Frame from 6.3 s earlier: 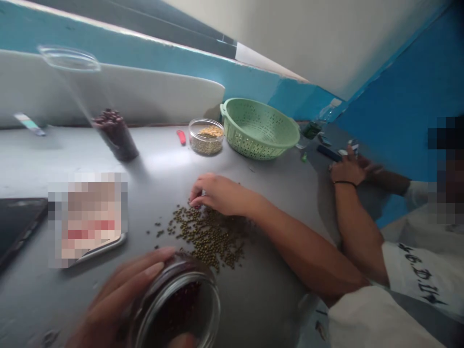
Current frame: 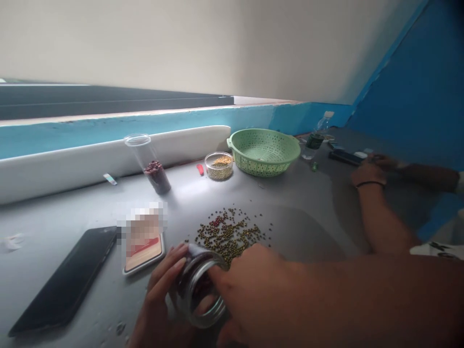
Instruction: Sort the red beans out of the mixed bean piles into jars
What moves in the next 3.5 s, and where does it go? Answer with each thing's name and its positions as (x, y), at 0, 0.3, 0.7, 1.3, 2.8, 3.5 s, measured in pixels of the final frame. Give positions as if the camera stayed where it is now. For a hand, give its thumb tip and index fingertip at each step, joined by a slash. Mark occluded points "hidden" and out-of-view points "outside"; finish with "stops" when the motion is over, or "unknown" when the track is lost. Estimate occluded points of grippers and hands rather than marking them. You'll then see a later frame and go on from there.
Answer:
right hand: (228, 321)/(225, 284) (218, 334)/(219, 286) (208, 332)/(220, 284) (214, 336)/(217, 280) (212, 307)/(220, 291) (215, 319)/(217, 302)

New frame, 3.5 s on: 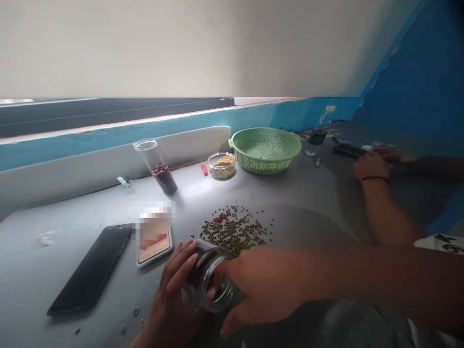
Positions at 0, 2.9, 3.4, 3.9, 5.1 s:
right hand: (216, 300)/(220, 289) (233, 221)/(234, 222) (232, 223)/(234, 224) (230, 213)/(232, 215) (228, 226)/(229, 227)

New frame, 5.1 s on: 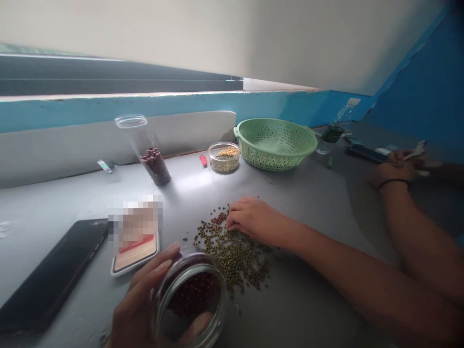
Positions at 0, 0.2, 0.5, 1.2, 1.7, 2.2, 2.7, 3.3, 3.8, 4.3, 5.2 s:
glass jar of red beans: (191, 297) (191, 298) (191, 297) (192, 295) (192, 294) (188, 295) (187, 290) (197, 299) (187, 290) stops
right hand: (228, 229)/(229, 230) (230, 231)/(230, 231) (230, 230)/(232, 230) (228, 225)/(224, 227) (227, 223)/(229, 225) (223, 218)/(224, 222) (227, 216)/(233, 220) (212, 305)/(196, 308) (228, 218)/(228, 218) stops

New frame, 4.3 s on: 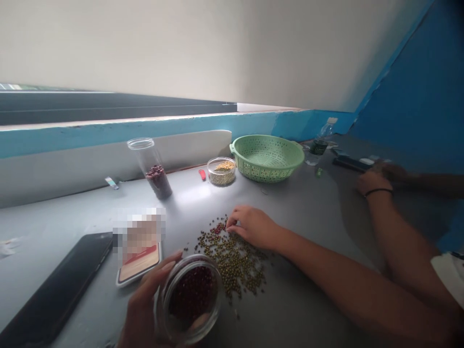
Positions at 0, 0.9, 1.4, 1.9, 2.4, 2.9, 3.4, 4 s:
glass jar of red beans: (189, 297) (188, 296) (187, 295) (189, 295) (192, 299) (177, 285) (170, 277) (174, 282)
right hand: (227, 230)/(228, 230) (226, 228)/(226, 230) (226, 230)/(229, 231) (213, 304)/(201, 303) (211, 304)/(208, 301) (226, 227)/(222, 227) (224, 228)/(224, 229) (226, 231)/(228, 234)

